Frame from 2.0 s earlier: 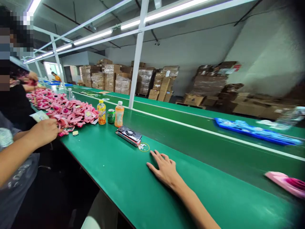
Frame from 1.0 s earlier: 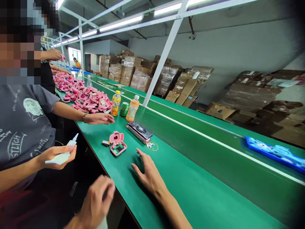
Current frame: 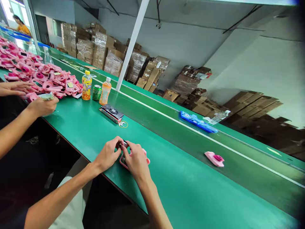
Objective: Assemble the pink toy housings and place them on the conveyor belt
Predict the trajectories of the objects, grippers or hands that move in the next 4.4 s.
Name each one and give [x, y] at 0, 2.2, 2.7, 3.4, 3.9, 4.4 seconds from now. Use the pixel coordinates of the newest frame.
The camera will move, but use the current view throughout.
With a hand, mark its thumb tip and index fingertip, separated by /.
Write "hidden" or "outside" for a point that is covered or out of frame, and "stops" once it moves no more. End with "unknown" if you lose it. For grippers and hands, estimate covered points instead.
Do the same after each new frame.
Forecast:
pink toy camera housing: [133, 158] [126, 162] [124, 164] [127, 165] [128, 170] [125, 163]
left hand: [122, 148]/[123, 146] [121, 160]/[125, 143] [123, 173]/[130, 147] [119, 168]/[123, 167] [116, 175]/[125, 173] [117, 171]/[121, 157]
right hand: [124, 146]/[125, 143] outside [131, 170]/[126, 167] [127, 181]/[119, 172] [153, 161]/[144, 163] [128, 153]/[129, 151]

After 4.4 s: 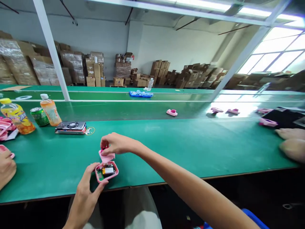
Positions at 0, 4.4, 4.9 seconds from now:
pink toy camera housing: [107, 165] [117, 117] [117, 117]
right hand: [103, 156]/[104, 153] [113, 134]/[111, 130] [99, 149]/[102, 144]

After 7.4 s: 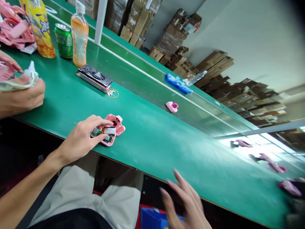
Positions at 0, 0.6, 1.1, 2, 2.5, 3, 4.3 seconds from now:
pink toy camera housing: [108, 130] [115, 135] [114, 137] [112, 136] [106, 123] [105, 105] [121, 131]
left hand: [109, 133]/[113, 125] [103, 130]/[108, 131] [105, 131]/[107, 135] [106, 146]/[113, 137] [102, 137]/[98, 114] [96, 99]/[115, 99] [117, 122]/[119, 116]

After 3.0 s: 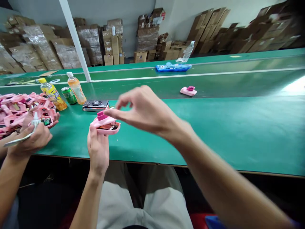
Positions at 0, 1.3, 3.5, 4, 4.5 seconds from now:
pink toy camera housing: [106, 123] [130, 134] [158, 90] [164, 90] [164, 90]
left hand: [92, 123]/[105, 117] [119, 131]/[120, 126] unknown

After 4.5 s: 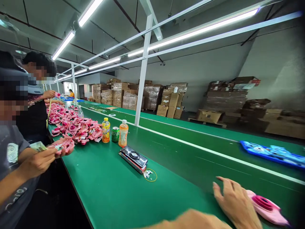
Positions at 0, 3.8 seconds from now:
left hand: [201, 222]/[195, 212] [188, 187]/[185, 196]

